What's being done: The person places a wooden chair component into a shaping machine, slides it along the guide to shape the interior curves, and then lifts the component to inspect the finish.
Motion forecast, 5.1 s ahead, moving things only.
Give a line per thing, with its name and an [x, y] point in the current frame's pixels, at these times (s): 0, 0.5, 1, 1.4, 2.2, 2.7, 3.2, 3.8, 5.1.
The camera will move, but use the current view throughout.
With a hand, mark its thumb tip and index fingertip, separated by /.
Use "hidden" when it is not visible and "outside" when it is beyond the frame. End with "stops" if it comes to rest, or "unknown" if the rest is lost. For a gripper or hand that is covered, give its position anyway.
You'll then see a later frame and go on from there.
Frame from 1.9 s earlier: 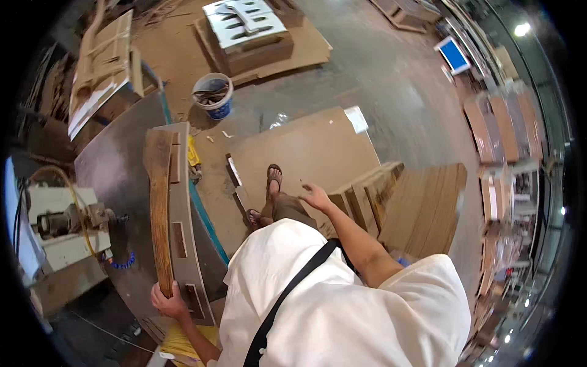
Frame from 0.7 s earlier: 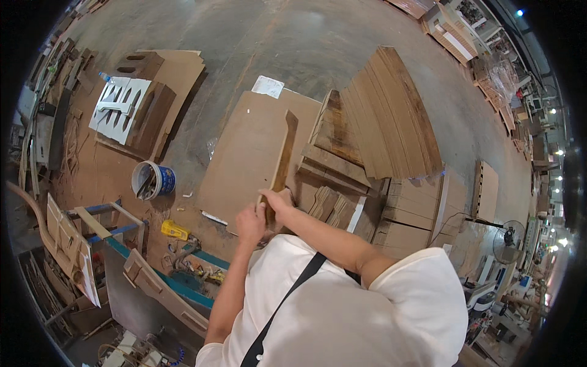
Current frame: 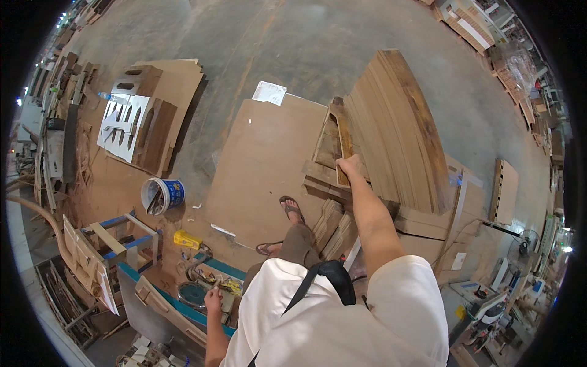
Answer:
curved shaped wooden chair piece: [345, 143] [343, 151] [333, 155] [333, 155] [333, 149] [337, 146] [341, 148] [341, 148] hidden
flat template jig with stop blocks: [171, 315] [171, 315] [171, 315] [171, 315] [171, 315] [171, 315] [171, 315] [171, 315] [196, 332]
brown wooden plank: [424, 119] [424, 119] [424, 119] [424, 119] [424, 119] [424, 119] [424, 119] [418, 111] [184, 235]
left hand: [216, 287]/[219, 293] [223, 277]/[227, 279] [236, 276]/[240, 281] [235, 279]/[239, 283] [224, 281]/[224, 282] [222, 278]/[222, 278] [222, 280]/[223, 280] [232, 270]/[230, 269] [207, 313]/[198, 321]
right hand: [338, 162]/[351, 159] [346, 168]/[366, 158] [418, 145]/[444, 136] [383, 150]/[394, 142] [343, 201]/[359, 191] [351, 195]/[350, 196] [344, 205]/[347, 207] [414, 136]/[439, 124] [210, 227]/[182, 207]

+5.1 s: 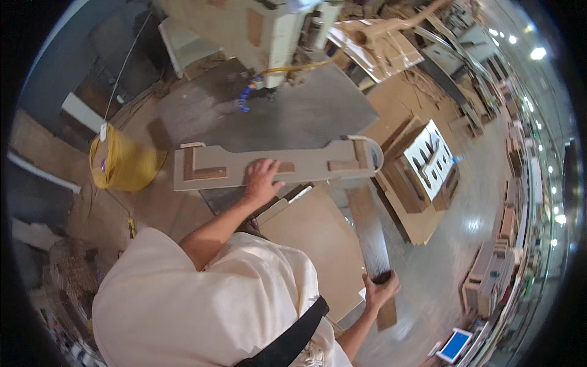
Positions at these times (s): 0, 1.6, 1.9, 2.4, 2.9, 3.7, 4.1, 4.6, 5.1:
flat template jig with stop blocks: [278, 167] [270, 170] [267, 175] [261, 176] [264, 177] [260, 175] [231, 161] [228, 152] [233, 148]
brown wooden plank: [373, 252] [272, 158] [269, 160] [264, 160] [268, 161] [258, 159] [226, 149] [220, 142] [226, 137]
left hand: [281, 185]/[277, 163] [220, 187]/[200, 165] [221, 190]/[203, 167] [225, 193]/[204, 167] [227, 194]/[208, 169] [205, 211]/[184, 186] [186, 219]/[162, 199] [186, 212]/[161, 193] [190, 211]/[166, 190]
right hand: [365, 277]/[391, 271] [290, 160]/[292, 144] [288, 163]/[293, 148] [253, 177]/[241, 154] [259, 178]/[251, 158] [315, 168]/[333, 149] [277, 141]/[292, 119] [272, 129]/[285, 108] [277, 128]/[291, 107]

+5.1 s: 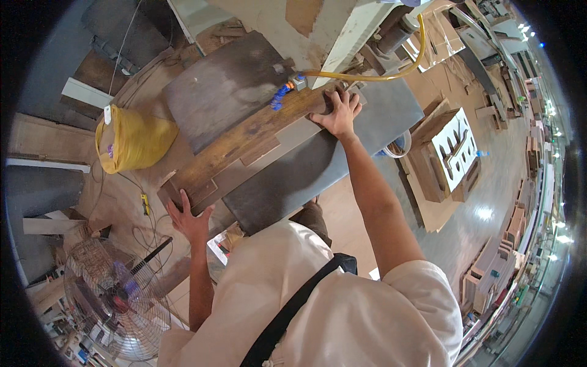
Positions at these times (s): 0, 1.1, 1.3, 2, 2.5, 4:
flat template jig with stop blocks: [261, 150] [267, 143] [266, 142] [266, 136] [270, 133] [284, 124]
brown wooden plank: [251, 134] [258, 127] [257, 127] [258, 121] [262, 118] [278, 109]
left hand: [210, 209]/[182, 189] [213, 201]/[184, 181] [214, 199]/[184, 180] [214, 194]/[185, 173] [216, 190]/[187, 168] [227, 182]/[198, 160]
right hand: [311, 118]/[328, 94] [316, 112]/[333, 90] [315, 111]/[333, 85] [315, 107]/[333, 80] [317, 107]/[335, 81] [333, 97]/[347, 77]

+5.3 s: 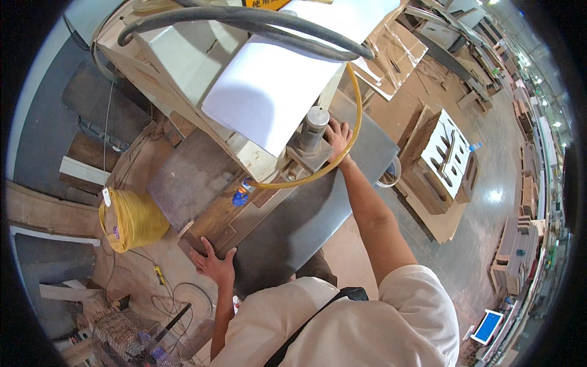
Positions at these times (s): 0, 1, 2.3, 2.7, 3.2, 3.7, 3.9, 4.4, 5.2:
flat template jig with stop blocks: [266, 195] [273, 194] [277, 189] [280, 185] [282, 181] [284, 179] [286, 178] [289, 176] [295, 172]
brown wooden plank: [257, 183] [262, 181] [267, 176] [270, 173] [272, 171] [275, 169] [277, 168] [281, 167] [287, 162]
left hand: [233, 252]/[201, 238] [237, 243]/[209, 230] [241, 239]/[215, 228] [245, 236]/[218, 225] [250, 233]/[222, 221] [253, 230]/[225, 218] [254, 228]/[226, 217] [256, 226]/[229, 214] [261, 221]/[234, 209]
right hand: [309, 154]/[320, 127] [266, 198]/[276, 173] [268, 194]/[277, 171] [272, 191]/[280, 168] [274, 187]/[285, 164] [278, 183]/[290, 165] [280, 182]/[291, 164] [283, 180]/[292, 158] [287, 176]/[297, 152]

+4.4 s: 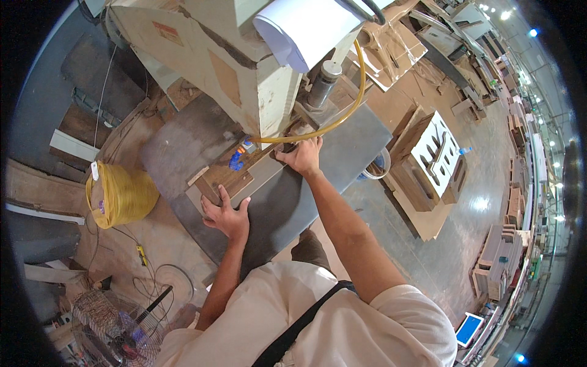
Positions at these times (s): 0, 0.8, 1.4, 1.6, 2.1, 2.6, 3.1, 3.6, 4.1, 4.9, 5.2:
flat template jig with stop blocks: [284, 151] [290, 148] [294, 146] [296, 144] [300, 143] [297, 137] [299, 133] [303, 136] [308, 140] [311, 144] [313, 146]
brown wooden plank: [277, 141] [284, 138] [288, 136] [289, 134] [294, 133] [288, 126] [291, 122] [295, 124] [302, 128] [306, 132] [308, 134]
left hand: [247, 200]/[220, 185] [253, 196]/[226, 181] [257, 192]/[231, 177] [259, 191]/[232, 175] [262, 187]/[237, 172] [266, 183]/[240, 167] [268, 179]/[242, 163] [268, 176]/[245, 160] [269, 174]/[248, 157] stops
right hand: [278, 154]/[288, 134] [282, 151]/[294, 129] [287, 148]/[299, 128] [289, 146]/[300, 125] [294, 144]/[305, 124] [297, 140]/[309, 122] [299, 136]/[307, 117] [302, 136]/[310, 120] [305, 138]/[314, 123] [309, 143]/[320, 130] [311, 146]/[322, 132]

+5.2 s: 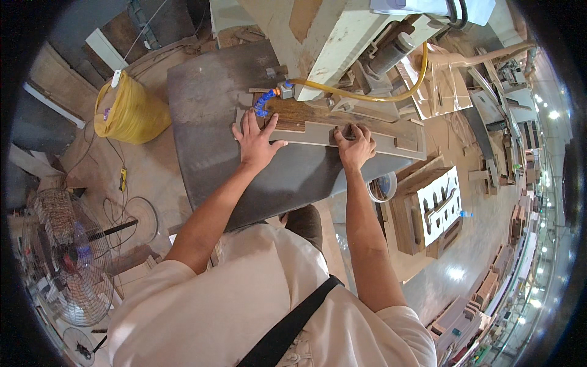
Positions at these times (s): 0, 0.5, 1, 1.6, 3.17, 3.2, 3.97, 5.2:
flat template jig with stop blocks: [338, 134] [338, 136] [338, 140] [337, 165] [339, 158] [343, 159] [335, 158] [257, 176]
brown wooden plank: [339, 120] [339, 122] [340, 126] [340, 150] [338, 144] [342, 145] [335, 144] [250, 163]
thin wooden offcut strip: hidden hidden [361, 120] [361, 120] [377, 226] [383, 226] hidden hidden
left hand: [284, 142]/[276, 115] [282, 143]/[276, 116] [281, 146]/[276, 118] [272, 173]/[263, 143] [250, 173]/[233, 142] [252, 173]/[235, 142] [263, 179]/[241, 149] [206, 234]/[172, 223]
right hand: [337, 133]/[352, 125] [337, 137]/[352, 131] [336, 141]/[352, 135] [336, 171]/[350, 160] [371, 235]/[369, 236] [377, 231]/[374, 233] [404, 157]/[413, 151] [307, 139]/[318, 112]

